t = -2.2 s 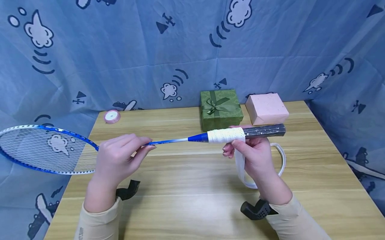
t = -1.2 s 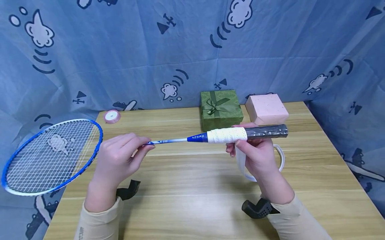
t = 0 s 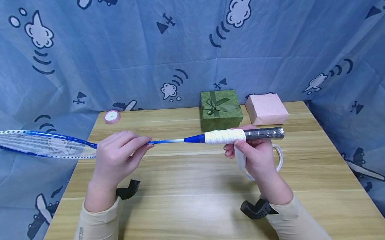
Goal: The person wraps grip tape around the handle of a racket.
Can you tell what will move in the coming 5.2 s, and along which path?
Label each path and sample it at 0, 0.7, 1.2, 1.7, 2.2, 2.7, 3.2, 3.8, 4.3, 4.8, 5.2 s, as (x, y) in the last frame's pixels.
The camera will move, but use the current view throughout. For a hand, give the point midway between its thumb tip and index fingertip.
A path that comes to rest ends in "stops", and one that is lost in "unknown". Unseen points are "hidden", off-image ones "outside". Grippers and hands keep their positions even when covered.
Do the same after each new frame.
blue and white badminton racket: (155, 142) (154, 143) (155, 144) (155, 144) (155, 141) (155, 139) (156, 136) (155, 135) (155, 136) (160, 136) (169, 134)
white grip tape: (234, 137) (233, 138) (233, 137) (234, 138) (235, 137) (236, 136) (245, 132) (245, 133) (245, 133) (250, 132) (260, 129)
left hand: (159, 141) (158, 142) (159, 144) (159, 146) (158, 142) (156, 139) (147, 134) (148, 134) (151, 134) (155, 134) (160, 131)
right hand: (240, 136) (238, 137) (237, 136) (238, 136) (239, 135) (241, 133) (251, 131) (253, 134) (252, 133) (256, 130) (265, 128)

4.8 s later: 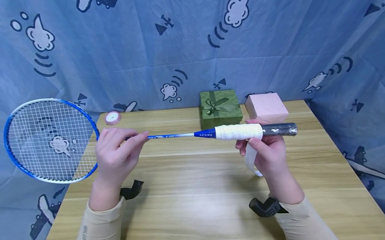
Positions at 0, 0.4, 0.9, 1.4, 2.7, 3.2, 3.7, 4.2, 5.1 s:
blue and white badminton racket: (158, 137) (167, 134) (168, 130) (166, 128) (164, 131) (163, 136) (164, 138) (163, 135) (164, 140)
white grip tape: (248, 132) (259, 129) (261, 127) (260, 124) (257, 123) (255, 130) (256, 131) (256, 130) (255, 134)
left hand: (154, 135) (158, 132) (158, 127) (157, 126) (155, 129) (156, 134) (160, 138) (158, 135) (160, 140)
right hand: (254, 130) (263, 128) (267, 127) (267, 124) (265, 124) (263, 125) (264, 130) (264, 128) (264, 132)

